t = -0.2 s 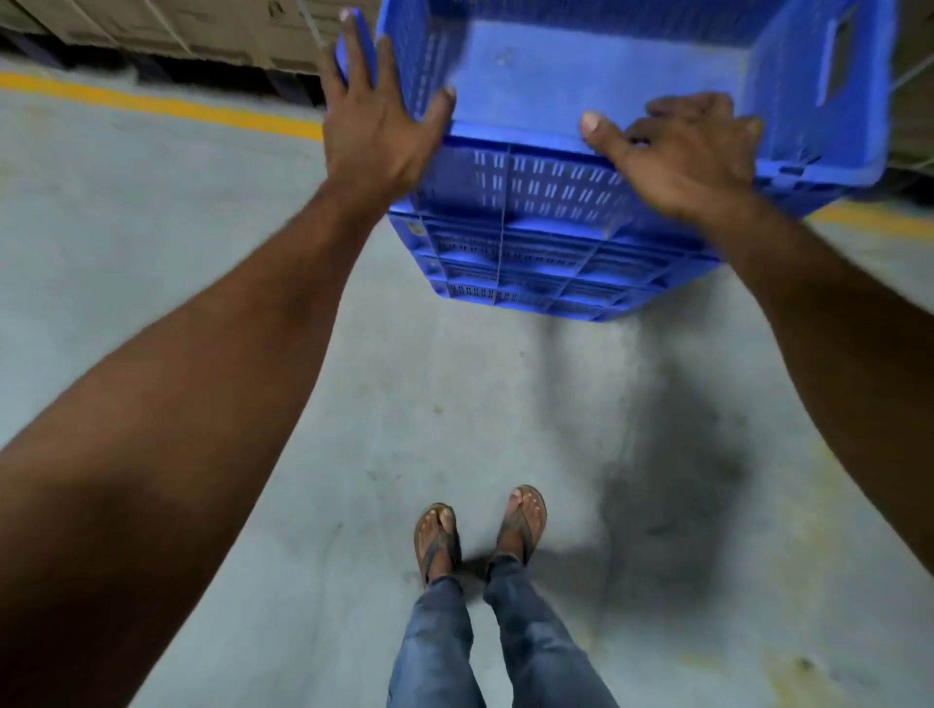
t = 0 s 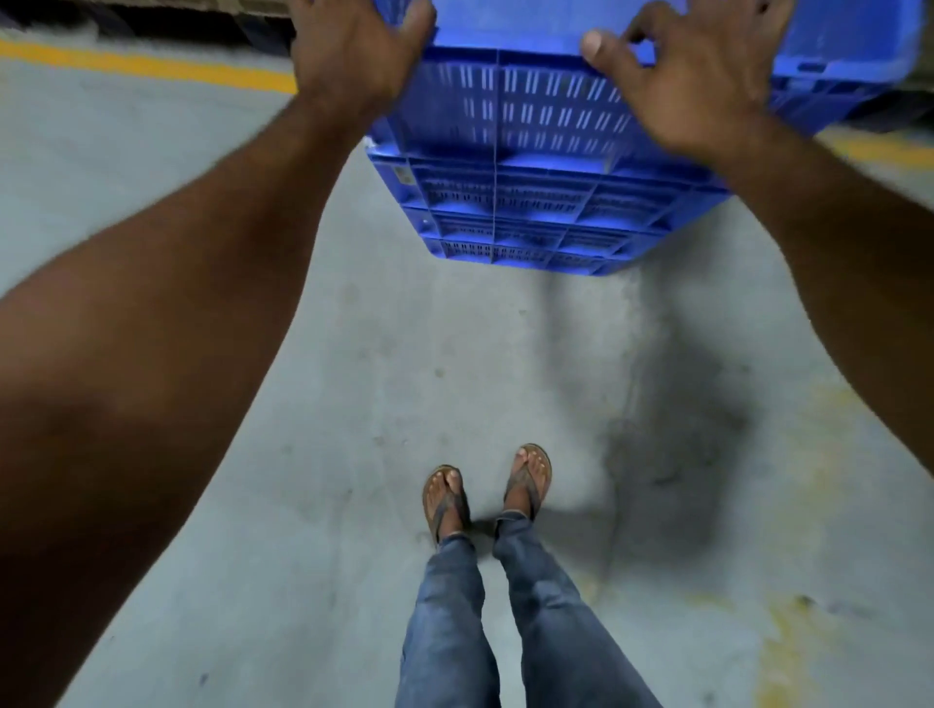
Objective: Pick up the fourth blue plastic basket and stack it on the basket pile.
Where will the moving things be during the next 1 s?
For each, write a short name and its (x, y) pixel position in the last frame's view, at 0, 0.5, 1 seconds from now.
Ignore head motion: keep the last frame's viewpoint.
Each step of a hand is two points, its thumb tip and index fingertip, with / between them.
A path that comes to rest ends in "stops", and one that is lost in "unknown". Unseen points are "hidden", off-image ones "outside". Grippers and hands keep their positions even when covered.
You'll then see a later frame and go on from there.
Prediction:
blue plastic basket: (584, 44) (588, 43) (605, 49)
left hand: outside (414, 34)/outside (335, 175)/(303, 72)
right hand: (598, 56)/(652, 57) (601, 62)/(648, 48) (714, 200)/(762, 130)

